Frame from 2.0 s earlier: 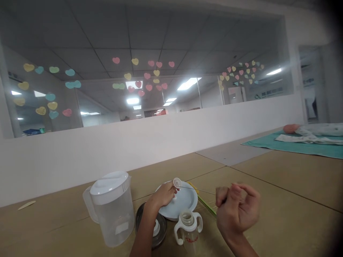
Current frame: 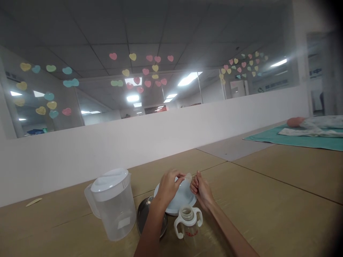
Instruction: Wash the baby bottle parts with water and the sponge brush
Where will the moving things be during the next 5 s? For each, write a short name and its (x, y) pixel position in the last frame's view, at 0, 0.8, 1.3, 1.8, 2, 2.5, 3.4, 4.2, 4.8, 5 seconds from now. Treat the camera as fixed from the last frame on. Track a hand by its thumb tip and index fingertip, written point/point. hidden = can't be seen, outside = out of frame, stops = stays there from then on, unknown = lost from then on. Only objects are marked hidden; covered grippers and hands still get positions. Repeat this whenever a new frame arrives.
bottle straw with clear round top: (187, 177) (182, 177) (180, 182) (179, 182) (176, 181) (184, 181) (167, 174) (170, 195) (170, 170) (172, 198)
thin wire straw brush: (192, 178) (195, 179) (193, 182) (189, 181) (187, 181) (191, 182) (198, 184) (186, 192) (183, 195) (183, 194)
left hand: (184, 177)/(186, 177) (181, 180)/(183, 179) (178, 183)/(181, 182) (176, 183)/(178, 184) (175, 182)/(175, 185) (183, 183)/(183, 181) (167, 175)/(168, 175) (168, 193)/(172, 193) (169, 170)/(172, 170) (176, 184)/(179, 184)
right hand: (198, 169)/(198, 184) (213, 168)/(206, 178) (202, 171)/(203, 181) (198, 173)/(198, 183) (196, 173)/(196, 183) (186, 176)/(188, 186) (228, 183)/(224, 184) (207, 180)/(204, 187) (200, 183)/(198, 187) (200, 183)/(197, 186)

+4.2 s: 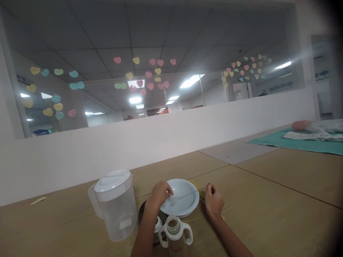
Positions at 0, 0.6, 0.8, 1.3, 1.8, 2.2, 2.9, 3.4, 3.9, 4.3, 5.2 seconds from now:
bottle straw with clear round top: (171, 197) (172, 172) (173, 200) (172, 206) (172, 223) (172, 223) (172, 223) (172, 223) (172, 223) (172, 223) hidden
white screw collar with nipple: (158, 224) (158, 224) (158, 224) (158, 224) (160, 202) (160, 189) (193, 194) (192, 196) (185, 190) (192, 188) (197, 190)
left hand: (169, 195)/(174, 195) (170, 172)/(174, 172) (178, 186)/(180, 186) (167, 202)/(171, 202) unknown
right hand: (209, 183)/(205, 190) (202, 186)/(199, 190) (201, 186)/(199, 189) (201, 186)/(199, 190) (200, 186)/(199, 188) (203, 182)/(203, 183) (192, 190)/(189, 179) (194, 190)/(190, 181) (185, 191)/(186, 181) (186, 188)/(191, 180) (188, 188)/(192, 183)

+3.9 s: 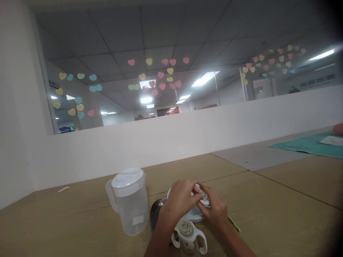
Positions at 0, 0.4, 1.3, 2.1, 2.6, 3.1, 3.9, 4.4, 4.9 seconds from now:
baby bottle with white handles: (189, 242) (189, 242) (196, 241) (210, 238) (210, 235) (209, 238) (210, 238) (212, 240) (210, 241)
white screw collar with nipple: (203, 196) (208, 194) (210, 196) (216, 193) (218, 193) (217, 192) (215, 211) (217, 213) (209, 217)
left hand: (201, 195)/(205, 189) (195, 213)/(191, 194) (195, 223)/(201, 205) (210, 226)/(211, 212) (211, 230)/(213, 209) (215, 236)/(217, 210) (212, 224)/(218, 209) (208, 229)/(210, 196) (202, 226)/(212, 201)
right hand: (199, 196)/(200, 185) (200, 192)/(206, 185) (202, 193)/(206, 188) (208, 190)/(211, 187) (209, 190)/(211, 187) (211, 187)/(213, 185) (208, 208)/(210, 209) (209, 210)/(210, 211) (203, 214)/(204, 210)

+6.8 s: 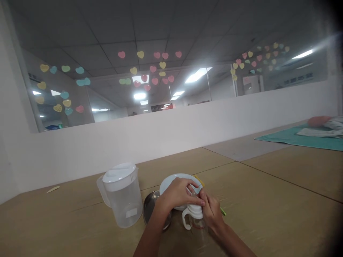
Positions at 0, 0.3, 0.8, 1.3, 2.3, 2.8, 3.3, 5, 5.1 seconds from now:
left hand: (205, 206)/(199, 189) (198, 209)/(206, 189) (193, 197)/(202, 186) (195, 195)/(200, 189) (193, 198)/(200, 195) (201, 205)/(199, 191) (203, 212)/(202, 190) (160, 200)/(163, 193) unknown

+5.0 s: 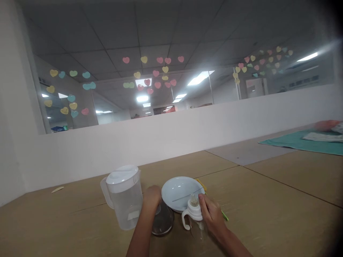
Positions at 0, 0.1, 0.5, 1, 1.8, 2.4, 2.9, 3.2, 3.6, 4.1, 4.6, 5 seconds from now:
clear plastic bottle cap: (158, 209) (163, 207) (194, 197) (195, 196) (195, 199) (197, 199) (196, 199) stops
right hand: (200, 196)/(200, 208) (200, 197)/(200, 208) (200, 197)/(197, 205) (202, 198)/(200, 206) (203, 197)/(199, 202) (202, 201)/(199, 194) (199, 203)/(197, 192) stops

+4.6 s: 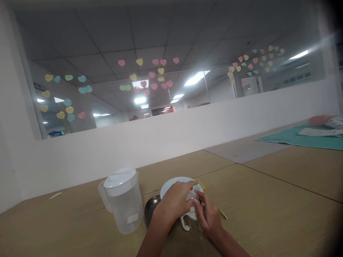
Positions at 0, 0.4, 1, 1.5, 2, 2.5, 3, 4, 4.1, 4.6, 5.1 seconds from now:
white screw collar with nipple: (193, 211) (192, 209) (193, 209) (193, 205) (192, 204) stops
clear plastic bottle cap: (193, 198) (193, 197) (192, 198) (181, 176) hidden hidden hidden hidden hidden hidden hidden
left hand: (193, 200)/(198, 183) (194, 197)/(196, 190) (193, 209)/(198, 190) (184, 177)/(180, 178) (177, 197)/(186, 191) (183, 210)/(194, 201) (196, 215)/(187, 208) (199, 223)/(194, 183) (196, 219)/(191, 183) (196, 213)/(186, 187) (192, 215)/(192, 187)
right hand: (197, 202)/(194, 191) (197, 201)/(193, 190) (197, 201)/(194, 190) (199, 200)/(195, 189) (198, 199)/(194, 193) (197, 200)/(192, 195) (198, 199)/(192, 195) (198, 198)/(192, 196) stops

